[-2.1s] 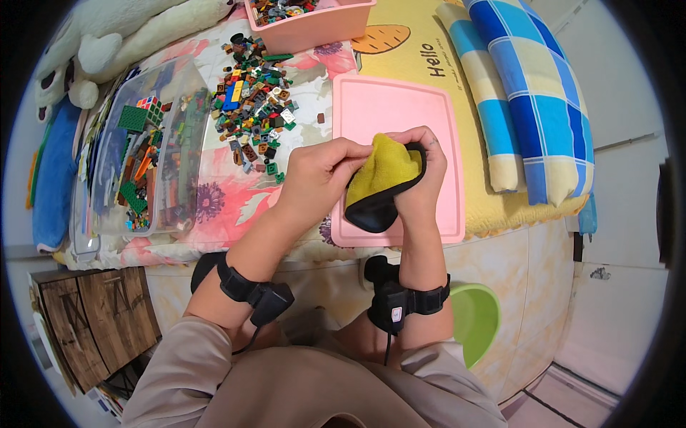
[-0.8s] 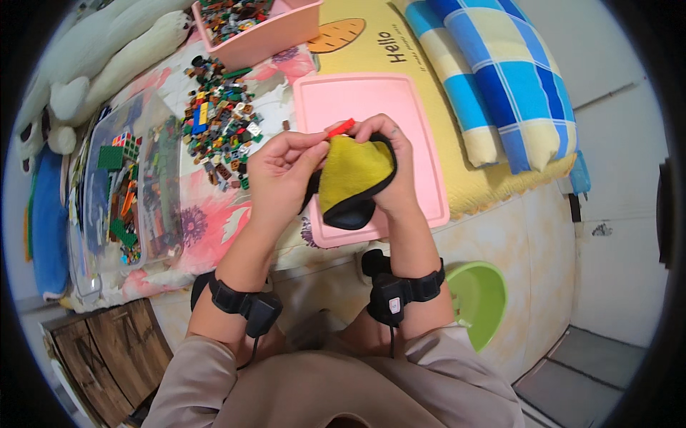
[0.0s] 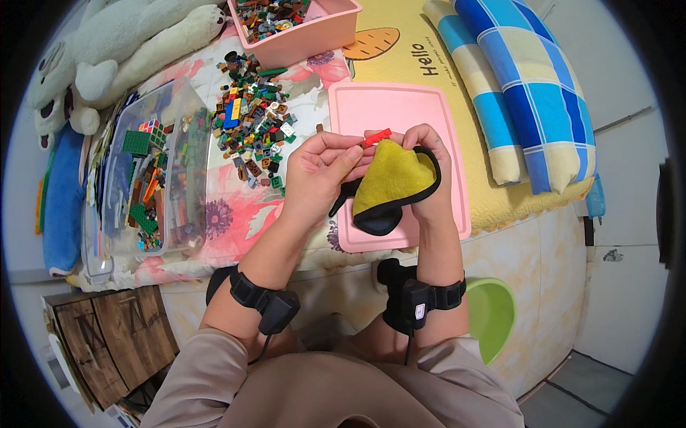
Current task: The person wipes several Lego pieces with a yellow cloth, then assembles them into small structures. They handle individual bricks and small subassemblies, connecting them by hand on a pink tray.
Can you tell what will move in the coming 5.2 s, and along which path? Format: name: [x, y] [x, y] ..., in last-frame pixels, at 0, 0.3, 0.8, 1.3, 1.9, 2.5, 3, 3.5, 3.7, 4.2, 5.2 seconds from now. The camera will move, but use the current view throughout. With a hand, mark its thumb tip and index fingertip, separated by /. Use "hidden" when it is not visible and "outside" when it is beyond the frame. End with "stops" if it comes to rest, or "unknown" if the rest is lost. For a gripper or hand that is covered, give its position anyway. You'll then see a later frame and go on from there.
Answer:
small red Lego piece: [376, 138] [378, 139] [377, 143] [376, 139] [375, 137] [379, 144] [373, 146] [373, 143] [373, 148] [356, 137] [364, 150]
left hand: [357, 148]/[360, 141] [358, 153]/[358, 140] [362, 162]/[364, 151] [357, 150]/[360, 143] [356, 150]/[356, 143] [361, 153]/[364, 146] [357, 157]/[362, 147] [352, 152]/[359, 140] [356, 155]/[362, 145] [352, 139]/[357, 122] [364, 158]/[368, 142]
right hand: [392, 147]/[404, 147] [386, 151]/[401, 148] [396, 136]/[406, 147] [401, 138]/[409, 148] [384, 149]/[402, 153] [409, 137]/[421, 147] [399, 150]/[411, 148] [393, 159]/[407, 154] [397, 153]/[413, 149] [382, 150]/[399, 152] [382, 163]/[377, 132]

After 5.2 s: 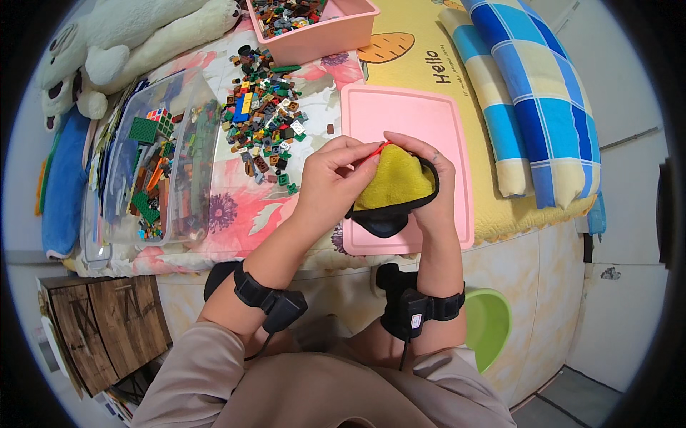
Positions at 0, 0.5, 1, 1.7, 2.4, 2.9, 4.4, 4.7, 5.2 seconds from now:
yellow cloth with black trim: [393, 187] [403, 184] [417, 180] [442, 168] [422, 165] [434, 168] stops
small green Lego figure: hidden hidden hidden hidden [354, 126] [386, 162] hidden hidden hidden
left hand: [374, 161]/[379, 146] [374, 158]/[378, 136] [147, 135]/[133, 114] [258, 113]/[256, 104] [332, 128]/[341, 130] [368, 161]/[374, 164] [158, 141]/[154, 120] [246, 110]/[244, 96] [254, 117]/[240, 105]
right hand: [392, 168]/[389, 137] [407, 154]/[401, 139] [432, 146]/[427, 132] [458, 141]/[440, 134] [389, 155]/[407, 116] [425, 147]/[425, 126] [447, 143]/[436, 131] [443, 142]/[434, 130] [438, 147]/[432, 132]

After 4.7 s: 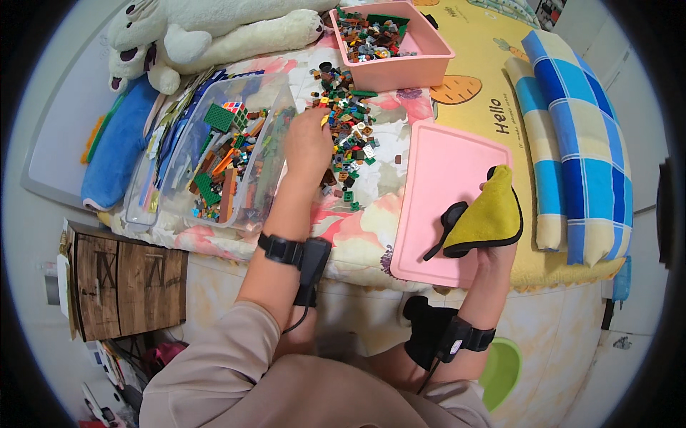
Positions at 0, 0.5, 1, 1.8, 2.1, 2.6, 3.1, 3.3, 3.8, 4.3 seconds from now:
yellow cloth with black trim: [488, 214] [485, 215] [481, 215] [461, 210] [471, 213] [485, 211] [461, 210] [473, 209] [474, 212] [461, 211]
blue, red and yellow cube assembly: [324, 113] [326, 116] [329, 110] [449, 188] [450, 192] [450, 217] [435, 206] [444, 222] [448, 195] [437, 189]
yellow linking cube: hidden [331, 103] [339, 98] [453, 169] [468, 175] hidden hidden hidden [479, 178] [472, 175]
left hand: [324, 124]/[324, 110] [327, 132]/[315, 118] [328, 121]/[316, 107] [436, 215]/[439, 203] [434, 214]/[435, 196] [441, 228]/[445, 211] [432, 212]/[440, 192] [438, 225]/[449, 207] [446, 208]/[447, 195] [441, 201]/[439, 190]
right hand: [495, 189]/[489, 176] [490, 192]/[486, 178] [489, 188]/[484, 174] [447, 191]/[453, 182] [457, 182]/[462, 167] [497, 186]/[476, 181] [442, 189]/[457, 171] [470, 188]/[469, 182] [475, 191]/[465, 175] [460, 193]/[456, 184]

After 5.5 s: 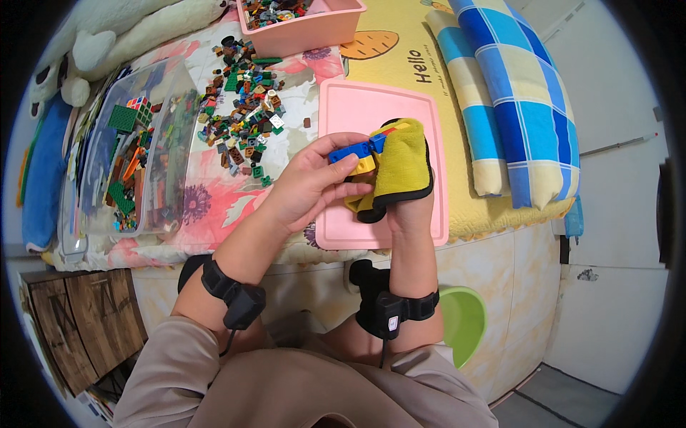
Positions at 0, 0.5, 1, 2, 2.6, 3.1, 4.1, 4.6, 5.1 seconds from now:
yellow cloth with black trim: [400, 169] [392, 168] [390, 170] [384, 171] [395, 167] [403, 177] [396, 178] [392, 177] [389, 179]
blue, red and yellow cube assembly: [362, 150] [352, 149] [351, 151] [355, 148] [337, 148] [358, 159] [338, 142] [342, 142] [346, 149]
yellow linking cube: hidden hidden hidden hidden hidden [396, 147] [379, 149] [374, 150] [362, 154]
yellow linking cube: hidden hidden [390, 132] [361, 118] [333, 110] [358, 116] [333, 103] [331, 103] [349, 113]
left hand: [352, 157]/[363, 138] [354, 158]/[356, 134] [355, 163]/[358, 139] [349, 153]/[350, 142] [327, 135]/[327, 129] [340, 144]/[361, 147] [326, 131]/[336, 131] [332, 134]/[339, 130] [346, 152]/[340, 136]
right hand: [397, 151]/[389, 138] [383, 150]/[377, 145] [379, 158]/[377, 157] [371, 160]/[374, 144] [393, 153]/[400, 135] [410, 149]/[392, 132] [390, 157]/[385, 144] [384, 153]/[380, 142] [380, 157]/[376, 145]

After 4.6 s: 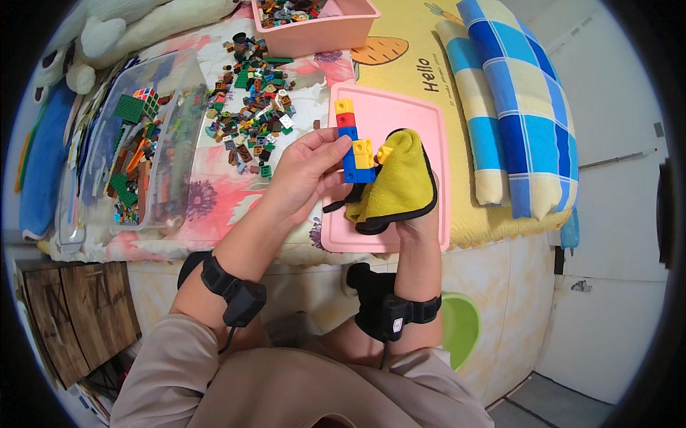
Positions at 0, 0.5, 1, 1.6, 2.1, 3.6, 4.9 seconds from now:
blue, red and yellow cube assembly: [353, 146] [356, 153] [362, 158] [349, 149] [350, 157] [345, 143] [354, 148]
yellow linking cube: [384, 155] [371, 159] [376, 165] [376, 151] [378, 159] [364, 133] [376, 147]
yellow linking cube: [344, 107] [362, 118] [369, 125] [337, 116] [347, 122] [319, 110] [347, 114]
left hand: [344, 138]/[349, 134] [357, 156]/[352, 140] [364, 166]/[357, 146] [364, 162]/[350, 136] [362, 163]/[359, 151] [347, 139]/[345, 131] [355, 155]/[358, 147]
right hand: [393, 160]/[389, 148] [389, 163]/[385, 151] [388, 171]/[387, 157] [393, 163]/[396, 140] [377, 177]/[389, 154] [372, 171]/[377, 150] [389, 158]/[402, 132]

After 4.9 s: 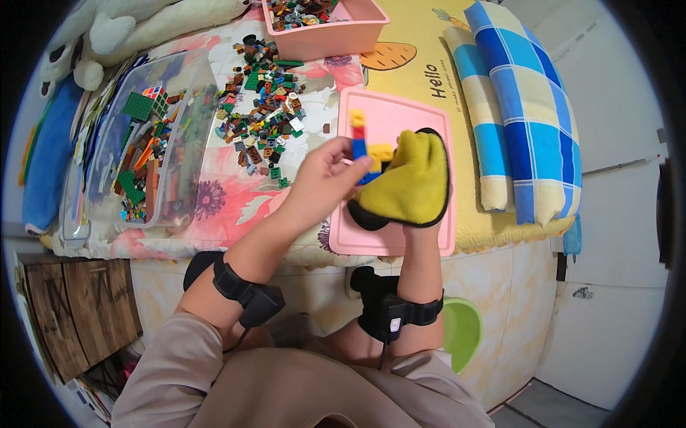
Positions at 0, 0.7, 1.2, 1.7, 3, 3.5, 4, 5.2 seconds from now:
yellow cloth with black trim: [409, 182] [405, 184] [447, 184] [417, 187] [408, 194] [416, 187] [394, 186] [403, 192]
blue, red and yellow cube assembly: [363, 152] [367, 171] [341, 162] [365, 157] [370, 164] [355, 145] [356, 152] [351, 145]
yellow linking cube: [385, 152] [370, 161] [359, 168] [388, 156] [386, 168] [359, 123] [362, 136] [349, 126]
yellow linking cube: [357, 119] [421, 137] [464, 153] [403, 155] [397, 167] [362, 112] [364, 125] [348, 114]
blue linking cube piece: hidden hidden hidden hidden hidden [379, 153] hidden [391, 161]
left hand: [365, 159]/[367, 152] [378, 180]/[374, 166] [350, 139]/[350, 133] [369, 159]/[360, 132] [362, 188]/[368, 181] [352, 144]/[343, 139] [368, 157]/[363, 149] [357, 143]/[362, 147]
right hand: [398, 163]/[410, 138] [391, 177]/[398, 151] [457, 159]/[454, 143] [389, 170]/[407, 142] [383, 183]/[399, 153] [389, 171]/[398, 154] [386, 172]/[391, 150] [414, 159]/[396, 151]

